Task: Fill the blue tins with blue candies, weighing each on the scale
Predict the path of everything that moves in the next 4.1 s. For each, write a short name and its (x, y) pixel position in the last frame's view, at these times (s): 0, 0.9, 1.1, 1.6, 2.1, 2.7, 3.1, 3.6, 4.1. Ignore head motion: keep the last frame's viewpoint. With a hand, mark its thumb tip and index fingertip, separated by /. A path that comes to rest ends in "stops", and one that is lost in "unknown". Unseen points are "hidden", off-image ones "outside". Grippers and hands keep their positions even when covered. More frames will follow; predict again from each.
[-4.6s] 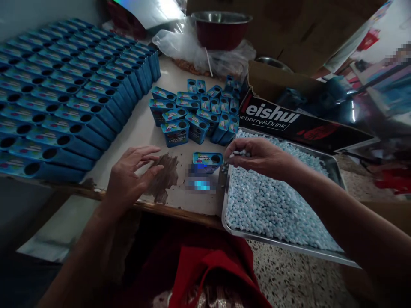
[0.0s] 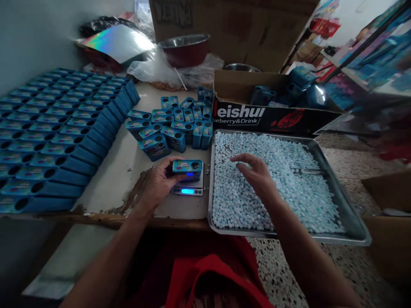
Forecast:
blue candy tin: (187, 169) (186, 171) (186, 171) (191, 169) (70, 204) (62, 202) stops
blue candy tin: (154, 147) (154, 147) (154, 147) (154, 147) (154, 147) (154, 146) (187, 173) (184, 171) (184, 171)
left hand: (189, 174)/(183, 160) (162, 173)/(157, 156) (164, 171)/(157, 154) (184, 178)/(190, 161) (50, 210)/(70, 191) (157, 150)/(147, 140) (185, 176)/(185, 161) (144, 179)/(137, 164) (147, 180)/(140, 162)
right hand: (236, 167)/(231, 162) (237, 171)/(244, 175) (237, 167)/(240, 170) unknown

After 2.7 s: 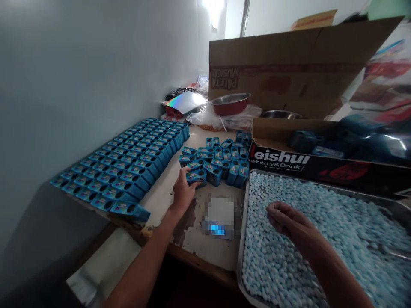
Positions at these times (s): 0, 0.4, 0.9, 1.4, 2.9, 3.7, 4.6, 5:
blue candy tin: (196, 177) (222, 210) stops
left hand: (197, 181)/(192, 171) (219, 212)/(221, 197) (185, 206)/(183, 191) (187, 208)/(184, 190) (197, 214)/(198, 200) (213, 214)/(220, 191) (205, 215)/(206, 192) (197, 206)/(199, 187)
right hand: (268, 208)/(269, 215) (263, 213)/(262, 210) (239, 205)/(240, 198) (230, 206)/(234, 206) (263, 213)/(266, 212) (244, 206)/(244, 203) (266, 249)/(264, 248) (253, 218)/(251, 218)

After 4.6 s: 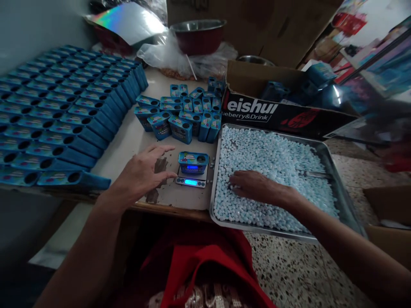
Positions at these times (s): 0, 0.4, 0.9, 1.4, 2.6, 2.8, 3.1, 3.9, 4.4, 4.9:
blue candy tin: (193, 163) (193, 163) (193, 163) (193, 163) (194, 160) (197, 159) (229, 161) (191, 160) (188, 159) (188, 159)
left hand: (177, 171)/(176, 147) (167, 163)/(167, 143) (163, 168)/(163, 149) (176, 158)/(177, 146) (196, 171)/(195, 147) (200, 166)/(197, 151) (220, 157)/(236, 158) (187, 168)/(180, 143) (160, 159)/(156, 148) (161, 158)/(158, 150)
right hand: (234, 189)/(233, 189) (225, 165)/(223, 167) (201, 160)/(191, 159) (244, 161)/(245, 156) (243, 171)/(243, 168) (241, 160)/(237, 161) (238, 150)/(230, 157) (221, 155)/(220, 154) (201, 153)/(205, 153) (199, 162)/(206, 157)

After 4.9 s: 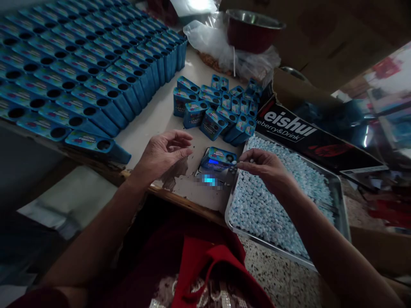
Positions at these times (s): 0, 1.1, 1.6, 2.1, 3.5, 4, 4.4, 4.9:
blue candy tin: (220, 159) (128, 120) (125, 143) (126, 136) stops
blue candy tin: (213, 124) (214, 124) (226, 148) (228, 160) stops
left hand: (197, 151)/(192, 140) (135, 124)/(141, 111) (138, 150)/(139, 141) (160, 155)/(168, 133) (187, 162)/(194, 151) (184, 162)/(194, 147) (190, 164)/(196, 151) (195, 165)/(201, 154)
right hand: (235, 166)/(240, 162) (226, 132)/(227, 126) (232, 149)/(233, 157) (256, 195)/(255, 179) (251, 157)/(241, 160) (245, 160)/(234, 160) (258, 149)/(247, 151) (256, 193)/(251, 190)

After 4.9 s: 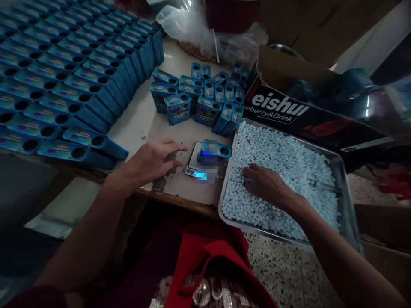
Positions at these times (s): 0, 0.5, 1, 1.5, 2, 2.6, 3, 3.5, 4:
blue candy tin: (215, 152) (215, 152) (215, 152) (215, 152) (216, 152) (212, 149) (120, 122) (106, 136) (106, 130)
blue candy tin: (178, 108) (178, 108) (178, 108) (178, 108) (178, 108) (178, 108) (178, 108) (178, 110) (211, 151)
left hand: (182, 161)/(188, 150) (186, 155)/(192, 135) (190, 152)/(195, 136) (191, 150)/(195, 134) (209, 156)/(220, 136) (211, 153)/(218, 141) (122, 124)/(126, 114) (134, 139)/(130, 133) (135, 133)/(131, 124)
right hand: (251, 183)/(246, 181) (248, 169)/(252, 169) (224, 153)/(223, 146) (259, 130)/(262, 131) (256, 164)/(253, 159) (248, 133)/(237, 130) (225, 105)/(224, 109) (184, 108)/(188, 111) (215, 156)/(218, 158)

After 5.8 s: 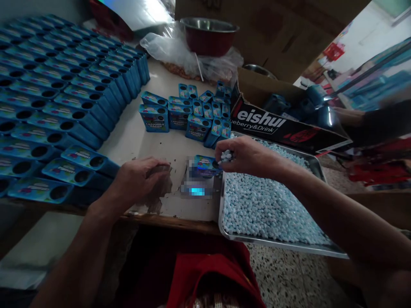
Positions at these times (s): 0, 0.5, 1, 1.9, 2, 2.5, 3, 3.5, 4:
blue candy tin: (206, 166) (206, 166) (206, 166) (207, 167) (206, 167) (213, 170) (207, 167) (218, 162) (226, 164)
handful of blue candies: (226, 156) (214, 160) hidden hidden hidden hidden hidden hidden hidden
left hand: (165, 171)/(170, 166) (167, 172)/(171, 165) (181, 166)/(181, 162) (207, 164)/(207, 159) (206, 163)/(207, 162) (228, 171)/(226, 169) (193, 176)/(185, 140) (216, 168)/(219, 155) (220, 163)/(227, 158)
right hand: (223, 165)/(218, 163) (222, 161)/(216, 160) (261, 177)/(262, 170) (211, 160)/(209, 159) (213, 158)/(211, 159) (254, 170)/(248, 164) (249, 162)/(239, 168) (239, 159)/(231, 166) (241, 165)/(234, 168)

